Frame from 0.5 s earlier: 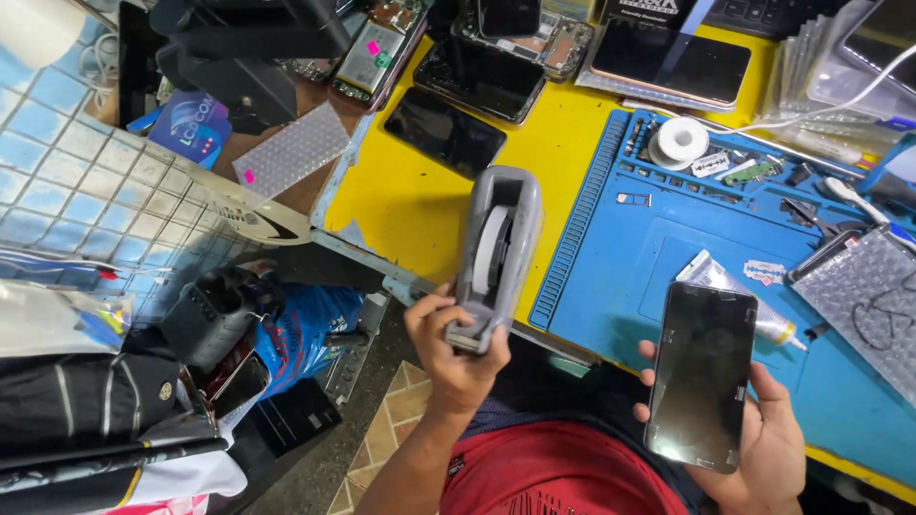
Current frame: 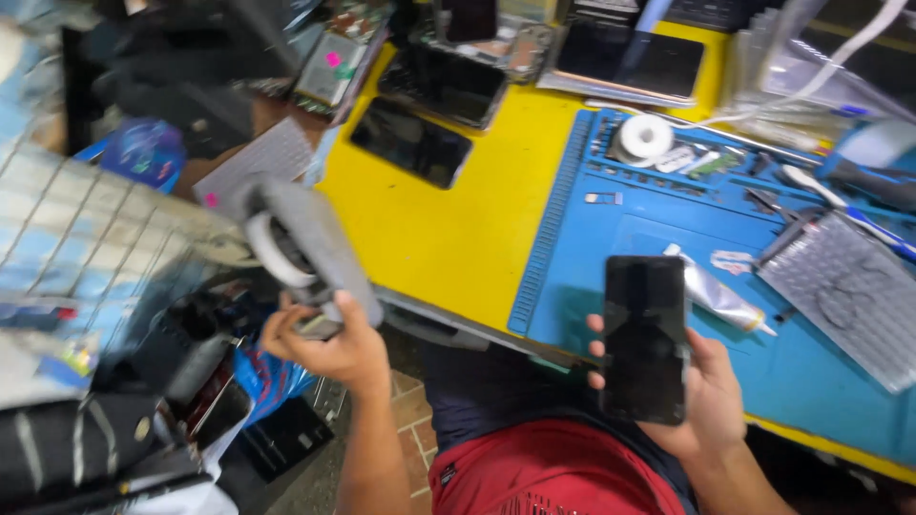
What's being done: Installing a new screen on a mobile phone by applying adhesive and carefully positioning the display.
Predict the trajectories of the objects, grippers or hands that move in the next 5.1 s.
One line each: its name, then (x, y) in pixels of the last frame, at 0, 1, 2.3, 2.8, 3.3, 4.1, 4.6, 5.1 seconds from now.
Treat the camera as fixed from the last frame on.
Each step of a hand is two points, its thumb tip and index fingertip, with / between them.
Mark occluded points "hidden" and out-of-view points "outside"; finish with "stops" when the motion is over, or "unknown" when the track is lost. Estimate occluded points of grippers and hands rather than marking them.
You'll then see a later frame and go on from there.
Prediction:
gray tape dispenser: (303, 255) (273, 224) (291, 220) stops
black smartphone with green wallpaper: (644, 339) (632, 301) (629, 250) (723, 282) (740, 279) stops
small black glue cap: (784, 315) (784, 315) (784, 315) (800, 352) (793, 356) (788, 355) (758, 334) (757, 325)
left hand: (334, 295)/(317, 312) (389, 233)/(315, 229) (574, 217)/(631, 222) (683, 257)/(721, 257) (725, 262)/(726, 263) (729, 267)/(726, 267) (726, 273)/(731, 269) (720, 258)/(747, 265)
right hand: (688, 327)/(619, 294) (691, 283)/(619, 264) (825, 336)/(816, 307) (821, 339)/(824, 326) (821, 340)/(833, 331) (817, 340)/(830, 327) (774, 331)/(804, 301) (786, 319)/(787, 307)

